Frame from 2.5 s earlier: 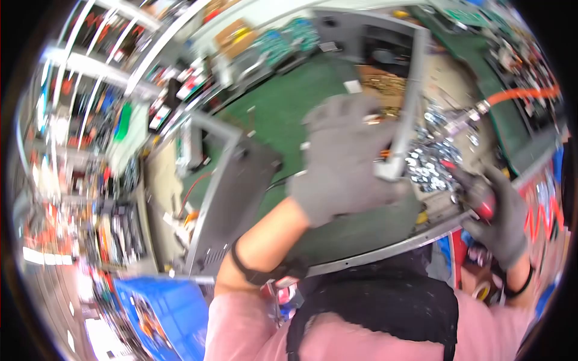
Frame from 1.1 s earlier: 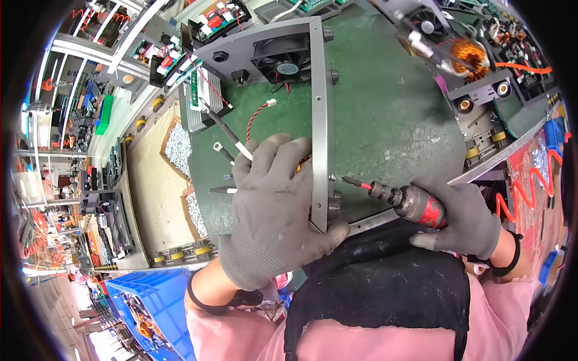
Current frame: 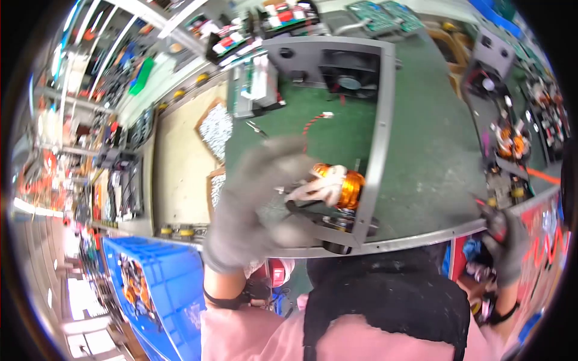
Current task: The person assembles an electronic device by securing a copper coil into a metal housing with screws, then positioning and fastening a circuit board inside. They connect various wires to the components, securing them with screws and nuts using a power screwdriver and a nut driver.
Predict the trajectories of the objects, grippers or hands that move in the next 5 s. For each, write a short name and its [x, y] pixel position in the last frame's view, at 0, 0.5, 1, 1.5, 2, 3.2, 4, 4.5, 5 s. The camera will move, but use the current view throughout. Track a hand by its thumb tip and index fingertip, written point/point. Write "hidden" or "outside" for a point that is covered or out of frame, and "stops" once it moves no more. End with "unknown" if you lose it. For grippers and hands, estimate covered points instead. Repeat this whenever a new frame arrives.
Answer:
gray metal housing with fan and copper coil: [366, 140] [366, 140] [366, 140] [366, 140] [366, 140] [366, 140] [366, 140] [366, 140] [379, 130]
gray metal housing with fan and copper coil: [497, 113] [497, 113] [500, 112] [502, 109] [487, 104] [480, 104] stops
red and black power screwdriver: [495, 224] [532, 246] hidden hidden hidden hidden [533, 244] [505, 239] [426, 202]
left hand: [313, 226]/[305, 171] [227, 143]/[222, 126] [228, 138]/[223, 138] [228, 139]/[226, 137] [227, 139]/[224, 137] [203, 146]/[208, 142] [220, 166]/[217, 151] [207, 153]/[224, 152] [354, 228]/[327, 222]
right hand: [484, 240]/[505, 211] [529, 249]/[542, 238] [530, 166]/[528, 163] [526, 165]/[519, 158] [497, 188]/[517, 153] [528, 181]/[532, 179] [535, 259]/[537, 240] [494, 253]/[512, 226] [424, 223]/[439, 201]

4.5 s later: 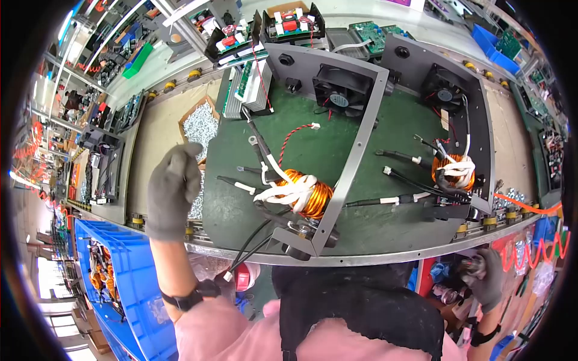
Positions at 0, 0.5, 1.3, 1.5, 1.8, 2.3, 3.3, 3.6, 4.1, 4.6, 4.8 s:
gray metal housing with fan and copper coil: [348, 153] [349, 148] [282, 167] stops
red and black power screwdriver: [471, 266] [390, 223] [365, 189] [356, 184] [354, 182] [346, 181] [400, 180] [409, 186] [403, 227] [379, 236] [372, 235]
finned aluminum heatsink with green board: [255, 84] [255, 84] [255, 84] [255, 84] [255, 84] [255, 84] [259, 87] [239, 78] [262, 130] hidden hidden
small silver screw: hidden hidden [290, 122] [288, 121] [292, 118] [285, 115] [359, 100] [372, 107] [370, 148] [346, 175] [337, 176]
left hand: [181, 150]/[198, 152] [310, 240]/[284, 231] [281, 106]/[291, 108] [282, 104]/[290, 114] [284, 105]/[293, 109] [277, 90]/[286, 109] [237, 82]/[232, 78] [228, 70]/[221, 74] [258, 114]/[250, 115] [291, 141]/[297, 148] [287, 141]/[294, 144]
right hand: [459, 279]/[480, 254] [386, 244]/[404, 224] [359, 222]/[373, 193] [346, 217]/[363, 193] [345, 213]/[366, 193] [335, 214]/[358, 193] [395, 210]/[398, 187] [402, 218]/[407, 196] [400, 254]/[404, 233] [368, 265]/[383, 242] [359, 277]/[380, 236]

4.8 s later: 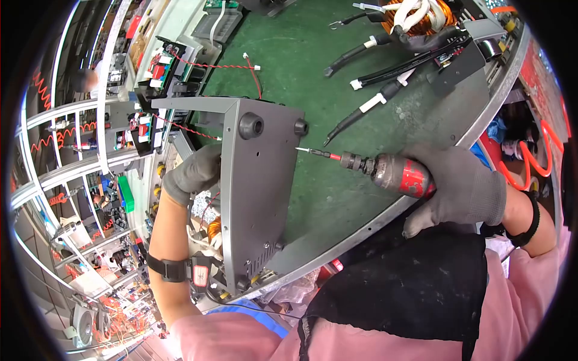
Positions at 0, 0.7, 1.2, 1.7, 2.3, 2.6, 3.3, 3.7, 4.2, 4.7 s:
gray metal housing with fan and copper coil: [257, 185] [257, 185] [257, 185] [257, 185] [257, 185] [257, 185] [278, 174] [249, 188] stops
red and black power screwdriver: [396, 172] [379, 166] [375, 165] [375, 165] [373, 165] [369, 166] [370, 158] [378, 159] [388, 162] [382, 166]
small silver screw: [303, 149] [296, 142] [294, 141] [293, 142] [293, 141] [292, 141] hidden hidden hidden hidden
left hand: [231, 166]/[249, 154] [244, 168]/[251, 149] [238, 166]/[248, 150] [238, 169]/[248, 151] [246, 170]/[254, 150] [247, 166]/[255, 149] [245, 150]/[244, 149] [202, 136]/[215, 127] [149, 178]/[169, 172] [265, 312]/[279, 315]
right hand: [412, 234]/[406, 163] [398, 208]/[396, 155] [395, 206]/[395, 154] [396, 206]/[395, 155] [395, 204]/[394, 154] [389, 199]/[387, 156] [374, 202]/[375, 137] [391, 185]/[396, 152] [371, 191]/[374, 143] [384, 196]/[391, 161]

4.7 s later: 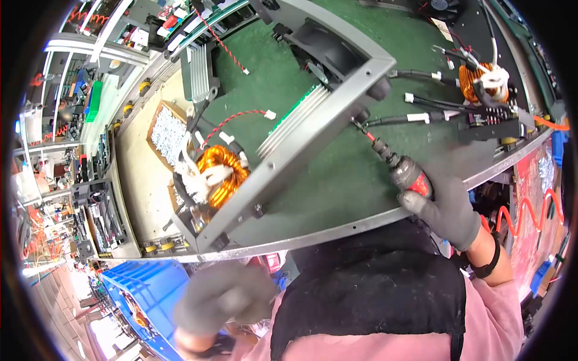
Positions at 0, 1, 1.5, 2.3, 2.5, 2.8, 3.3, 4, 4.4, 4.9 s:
red and black power screwdriver: [406, 174] [400, 214] [372, 211] [362, 205] [360, 204] [356, 205] [346, 202] [358, 194] [365, 191] [367, 120]
small silver screw: hidden [346, 169] [301, 160] [294, 161] [293, 163] [290, 164] [283, 162] hidden hidden hidden
left hand: [248, 291]/[260, 297] [340, 154]/[353, 158] [328, 208]/[324, 191] [231, 146]/[244, 132] [237, 143]/[256, 132] [236, 145]/[255, 126] [240, 137]/[254, 121] [207, 79]/[225, 73] [181, 43]/[203, 47] [222, 37]/[252, 52]
right hand: [401, 200]/[411, 174] [397, 241]/[411, 205] [368, 249]/[380, 202] [369, 246]/[376, 196] [367, 244]/[376, 196] [363, 237]/[376, 196] [353, 228]/[369, 201] [360, 228]/[373, 181] [367, 226]/[375, 180] [366, 180]/[373, 105]

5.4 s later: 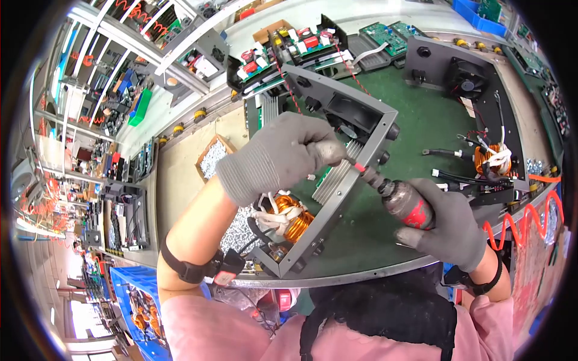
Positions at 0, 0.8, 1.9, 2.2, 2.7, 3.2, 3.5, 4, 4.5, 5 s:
red and black power screwdriver: [404, 200] [439, 180] [409, 174] [401, 181] [400, 180] [394, 183] [425, 171] [441, 159] [465, 196] [445, 219]
circuit board module with red capacitors: [252, 68] [252, 68] [252, 68] [252, 68] [252, 68] [252, 68] [252, 68] [246, 61] [240, 100] [293, 153]
small silver screw: hidden hidden hidden [331, 114] [334, 108] [337, 107] [367, 80] [397, 76] [423, 103] [391, 169]
left hand: [341, 156]/[329, 157] [281, 188]/[270, 184] [321, 104]/[325, 111] [332, 111]/[341, 108] [332, 103]/[342, 101] [319, 95]/[341, 94] [274, 88]/[287, 99] [231, 72]/[236, 78] [223, 93]/[227, 75] [264, 145]/[283, 124]
right hand: [400, 236]/[407, 187] [432, 214]/[437, 172] [403, 215]/[413, 159] [394, 220]/[407, 169] [393, 220]/[406, 171] [391, 227]/[398, 181] [418, 214]/[421, 161] [434, 194]/[437, 158] [460, 234]/[459, 189] [440, 266]/[451, 203]

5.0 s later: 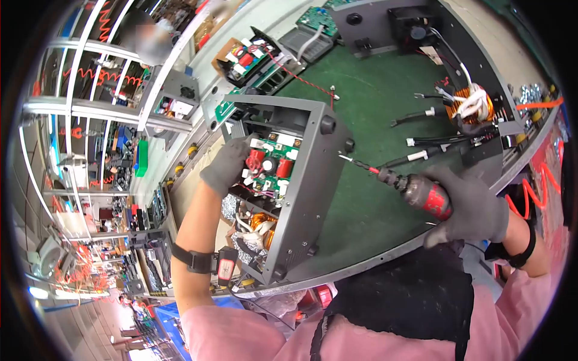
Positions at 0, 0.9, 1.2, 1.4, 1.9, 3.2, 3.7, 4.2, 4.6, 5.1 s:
gray metal housing with fan and copper coil: [303, 190] [303, 190] [303, 190] [303, 190] [303, 190] [303, 190] [303, 190] [303, 190] [303, 190] [285, 203]
red and black power screwdriver: [422, 192] [403, 182] [399, 177] [397, 174] [392, 178] [386, 239] [377, 237] [375, 235] [366, 241] [351, 254]
small silver screw: [345, 158] [330, 153] [329, 152] [326, 151] hidden hidden hidden hidden hidden hidden
left hand: [242, 167]/[253, 142] [254, 164]/[265, 148] [246, 161]/[260, 145] [247, 158]/[258, 141] [214, 131]/[229, 119] [227, 160]/[238, 169] [235, 164]/[246, 177] [246, 315]/[263, 293] [343, 256]/[359, 248] [233, 256]/[247, 244]
right hand: [428, 244]/[425, 173] [416, 218]/[412, 168] [414, 203]/[410, 160] [413, 200]/[408, 158] [396, 215]/[398, 156] [395, 274]/[391, 222] [385, 263]/[384, 221] [382, 265]/[380, 218] [371, 272]/[377, 221] [350, 289]/[354, 234]

